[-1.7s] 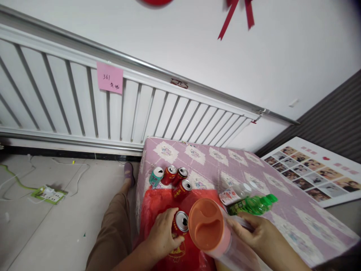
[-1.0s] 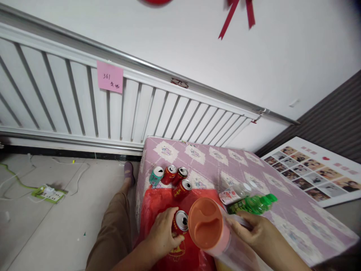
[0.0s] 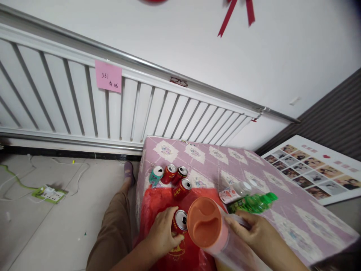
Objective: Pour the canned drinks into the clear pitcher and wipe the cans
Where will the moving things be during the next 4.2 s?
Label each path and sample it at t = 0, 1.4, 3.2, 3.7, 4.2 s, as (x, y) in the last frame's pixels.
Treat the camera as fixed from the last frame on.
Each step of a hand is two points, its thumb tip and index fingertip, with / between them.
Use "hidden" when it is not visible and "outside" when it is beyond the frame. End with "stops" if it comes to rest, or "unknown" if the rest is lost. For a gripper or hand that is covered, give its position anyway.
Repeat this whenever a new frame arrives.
clear pitcher with orange lid: (219, 237) (213, 194) stops
yellow cloth: (222, 266) (222, 266) hidden (198, 212) (189, 241)
right hand: (225, 216)/(236, 232) (238, 201)/(232, 209) unknown

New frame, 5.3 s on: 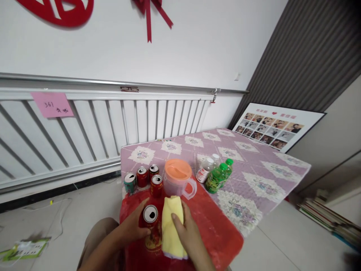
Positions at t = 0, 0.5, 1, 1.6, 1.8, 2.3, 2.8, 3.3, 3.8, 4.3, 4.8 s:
yellow cloth: (173, 227) (169, 239) (166, 236) (167, 231) (166, 237) (170, 230) (168, 243) (167, 237) (172, 233) (168, 239) (166, 229)
left hand: (146, 230)/(149, 200) (147, 226)/(151, 204) (149, 227)/(149, 205) (150, 225)/(143, 205) (149, 225)/(148, 207) (150, 225)/(146, 202) (144, 229)/(153, 204) (150, 225)/(150, 208) (149, 227)/(148, 202) stops
right hand: (175, 213)/(179, 200) (169, 222)/(172, 209) (167, 221)/(166, 210) (170, 215)/(170, 204) (167, 222)/(166, 210) (173, 216)/(174, 203) (169, 229)/(167, 217) (168, 221)/(167, 207) (172, 219)/(173, 205) (167, 226)/(165, 214) (168, 216)/(169, 202)

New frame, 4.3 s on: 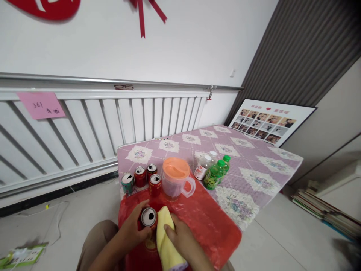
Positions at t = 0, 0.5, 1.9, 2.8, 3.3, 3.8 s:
yellow cloth: (168, 239) (166, 228) (168, 228) (165, 230) (168, 226) (167, 235)
right hand: (167, 225)/(164, 213) (168, 216)/(168, 201) (169, 215)/(170, 202) (167, 216)/(169, 202) (170, 214)/(172, 204) (169, 222)/(168, 210)

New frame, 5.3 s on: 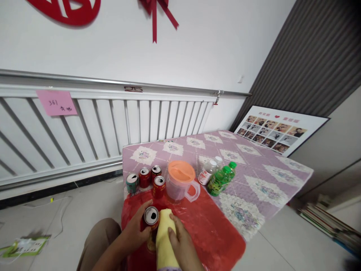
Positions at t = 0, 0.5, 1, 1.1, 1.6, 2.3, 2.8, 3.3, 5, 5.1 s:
red drink can: (151, 219) (150, 218) (150, 218) (150, 219) (150, 218) (151, 217) (149, 219) (149, 220) (222, 246) (224, 246)
yellow cloth: (166, 239) (165, 238) (167, 233) (166, 234) (169, 236) (169, 239) (170, 237) (197, 239) (203, 239) (207, 242)
left hand: (147, 227)/(152, 201) (151, 222)/(151, 202) (152, 222)/(147, 203) (153, 221)/(149, 204) (150, 220)/(148, 200) (148, 221)/(149, 199) (151, 225)/(149, 201) (150, 227)/(145, 203) (206, 250)/(203, 213) (207, 244)/(205, 213)
right hand: (172, 228)/(171, 215) (170, 227)/(168, 212) (173, 221)/(172, 206) (171, 222)/(170, 208) (175, 225)/(173, 210) (173, 226)/(171, 211) (175, 229)/(172, 213) (202, 233)/(201, 222) unknown

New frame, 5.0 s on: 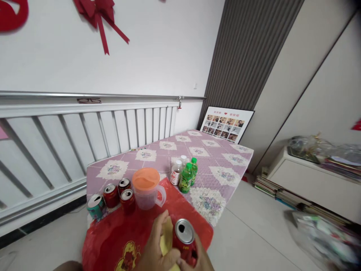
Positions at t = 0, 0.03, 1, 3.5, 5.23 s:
red drink can: (188, 238) (189, 238) (205, 186) (201, 182) (201, 182)
yellow cloth: (167, 239) (170, 241) (160, 230) stops
left hand: (170, 249)/(167, 213) (171, 243)/(169, 212) (181, 244)/(184, 229) (184, 247)/(187, 234) (126, 212)/(126, 200)

